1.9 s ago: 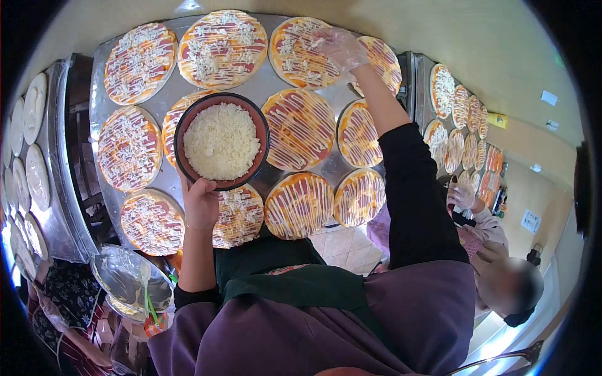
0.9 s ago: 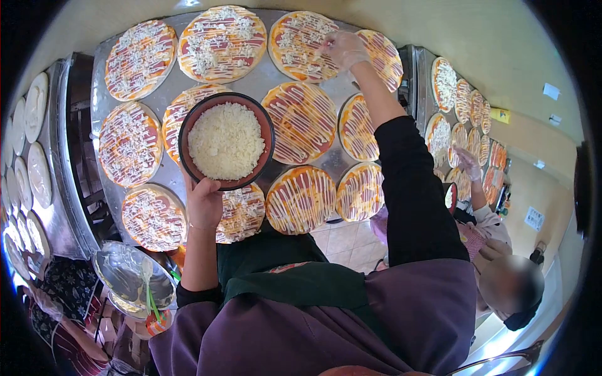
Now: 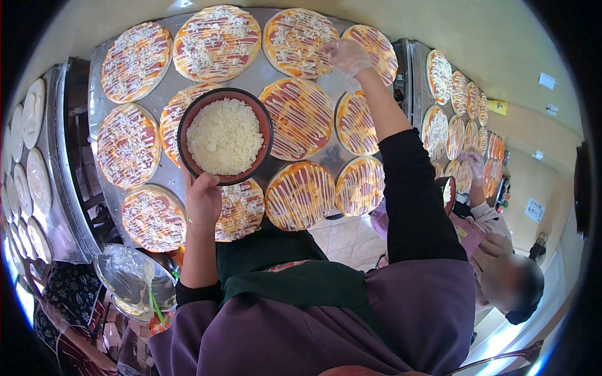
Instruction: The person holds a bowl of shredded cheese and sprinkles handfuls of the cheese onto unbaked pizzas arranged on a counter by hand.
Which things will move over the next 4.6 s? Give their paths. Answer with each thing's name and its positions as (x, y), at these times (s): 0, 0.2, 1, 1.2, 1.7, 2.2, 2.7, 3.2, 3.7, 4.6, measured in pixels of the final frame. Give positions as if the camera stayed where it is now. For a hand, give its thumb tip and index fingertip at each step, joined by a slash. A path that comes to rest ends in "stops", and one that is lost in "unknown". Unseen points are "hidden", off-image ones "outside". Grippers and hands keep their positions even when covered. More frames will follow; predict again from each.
red and black bowl of shredded cheese: (225, 136) (224, 135) (239, 92) (252, 81) (271, 96) (287, 78) (279, 72) (230, 98) (202, 133) (183, 167)
left hand: (210, 177)/(198, 145) (213, 178)/(194, 141) (229, 120)/(211, 105) (239, 107)/(224, 93) (257, 117)/(245, 101) (276, 99)/(258, 82) (269, 92)/(249, 79) (214, 132)/(195, 108) (191, 174)/(169, 146) (176, 205)/(156, 178)
right hand: (331, 55)/(324, 50) (330, 54)/(321, 49) (303, 51)/(298, 40) (298, 52)/(292, 40) (276, 117)/(269, 103) (281, 96)/(282, 83) (313, 77)/(306, 66) (328, 114)/(327, 106) (303, 92)/(301, 85) (284, 150)/(272, 147)

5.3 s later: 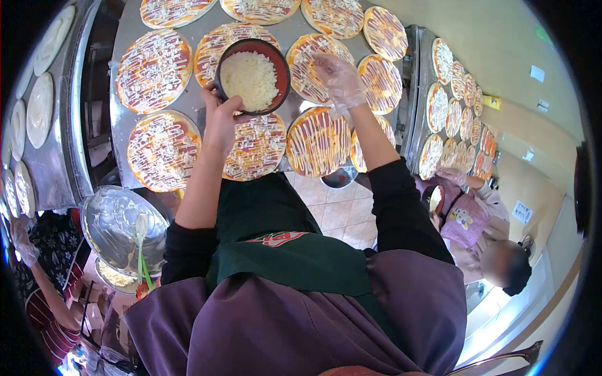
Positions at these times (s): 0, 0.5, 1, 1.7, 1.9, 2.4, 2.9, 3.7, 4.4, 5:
red and black bowl of shredded cheese: (252, 77) (301, 89) (311, 76) (297, 72) (283, 70) (268, 78) (264, 80) (262, 85) (266, 84) (289, 75)
left hand: (240, 97)/(221, 82) (279, 99)/(274, 81) (301, 89)/(284, 73) (286, 89)/(266, 72) (268, 91)/(249, 72) (252, 103)/(235, 84) (247, 107)/(231, 87) (246, 112)/(230, 94) (249, 110)/(233, 90) (275, 97)/(256, 78)
right hand: (317, 68)/(312, 57) (283, 113)/(281, 93) (303, 99)/(307, 80) (340, 76)/(338, 65) (330, 80)/(329, 71) (339, 56)/(338, 52) (334, 71)/(333, 66) (328, 90)/(322, 83) (346, 98)/(335, 87) (352, 77)/(346, 69)

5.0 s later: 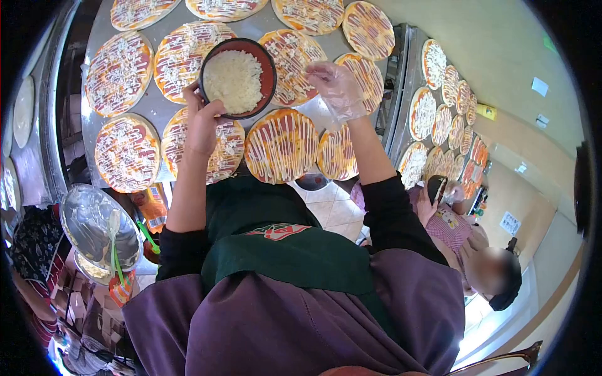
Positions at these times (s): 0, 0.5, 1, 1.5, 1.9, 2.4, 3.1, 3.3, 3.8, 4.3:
red and black bowl of shredded cheese: (238, 78) (277, 70) (281, 68) (252, 57) (233, 67) (219, 69) (203, 81) (200, 82) (193, 83) (193, 82)
left hand: (220, 103)/(204, 82) (264, 90)/(249, 67) (270, 86)/(253, 66) (236, 79)/(219, 63) (213, 95)/(199, 75) (200, 100)/(185, 75) (188, 114)/(172, 92) (186, 115)/(171, 95) (179, 116)/(166, 98) (179, 115)/(166, 96)
right hand: (314, 78)/(309, 68) (270, 97)/(276, 81) (285, 77)/(283, 69) (324, 72)/(325, 67) (318, 80)/(316, 76) (329, 63)/(329, 59) (290, 37)/(284, 33) (289, 37)/(285, 33) (277, 55)/(273, 49) (282, 55)/(279, 49)

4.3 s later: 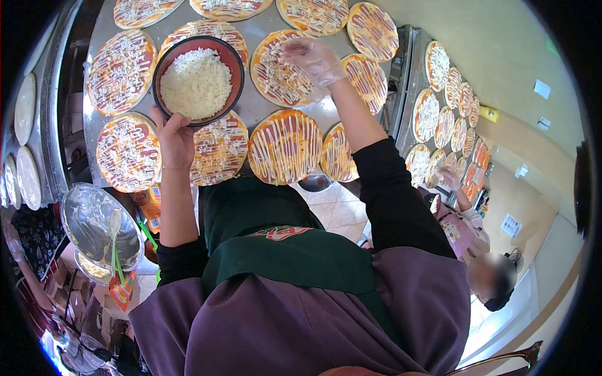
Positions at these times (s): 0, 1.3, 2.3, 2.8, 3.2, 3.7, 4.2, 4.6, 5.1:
red and black bowl of shredded cheese: (198, 81) (252, 52) (298, 34) (318, 41) (318, 32) (308, 14) (319, 18) (331, 26) (334, 31)
left hand: (183, 115)/(170, 95) (235, 79)/(218, 61) (284, 52)/(267, 37) (301, 55)/(289, 40) (306, 45)/(290, 33) (299, 29)/(278, 17) (311, 32)/(289, 20) (323, 39)/(302, 26) (325, 43)/(307, 30)
right hand: (286, 55)/(283, 49) (355, 24)/(353, 21) (359, 4)/(357, 1) (310, 55)/(305, 43) (324, 44)/(321, 38) (353, 12)/(352, 7) (366, 10)/(362, 6) (374, 20)/(374, 17) (385, 11)/(383, 8)

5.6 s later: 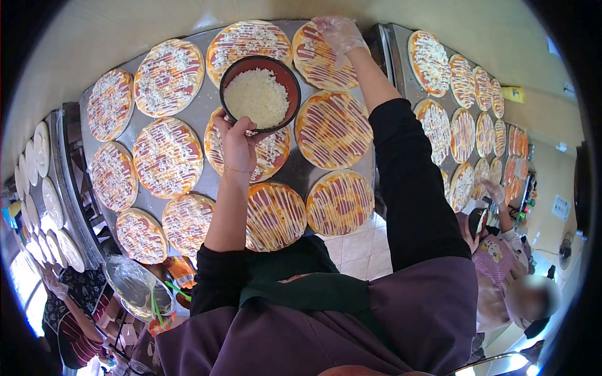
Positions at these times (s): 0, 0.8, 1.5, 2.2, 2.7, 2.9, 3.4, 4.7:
red and black bowl of shredded cheese: (260, 94) (290, 74) (299, 74) (293, 72) (256, 101) (238, 122) (227, 146) (226, 153)
left hand: (250, 120)/(233, 107) (277, 95)/(261, 79) (285, 93)/(271, 75) (282, 92)/(262, 78) (241, 133)/(224, 109) (220, 160)/(206, 131) (217, 185)/(207, 149) (214, 192)/(203, 161)
right hand: (321, 25)/(315, 21) (323, 57)/(310, 45) (298, 83)/(297, 69) (346, 62)/(343, 53) (369, 54)/(367, 51) (364, 43)/(362, 39) (339, 29)/(337, 23) (350, 80)/(341, 72)

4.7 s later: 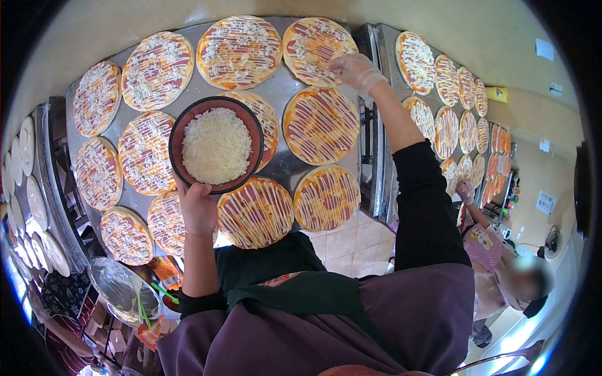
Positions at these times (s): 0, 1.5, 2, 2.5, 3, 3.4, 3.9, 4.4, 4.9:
red and black bowl of shredded cheese: (216, 145) (314, 83) (303, 75) (301, 74) (263, 90) (227, 141) (216, 153) stops
left hand: (204, 184)/(193, 153) (291, 93)/(281, 77) (287, 91)/(274, 72) (291, 89)/(276, 75) (247, 118)/(230, 96) (210, 180)/(198, 144) (201, 193)/(190, 158) stops
right hand: (339, 76)/(329, 69) (301, 81)/(299, 66) (298, 89)/(297, 76) (308, 75)/(301, 67) (342, 59)/(342, 54) (332, 39)/(334, 35) (324, 49)/(324, 46) (336, 49)/(334, 47) (337, 41)/(333, 38)

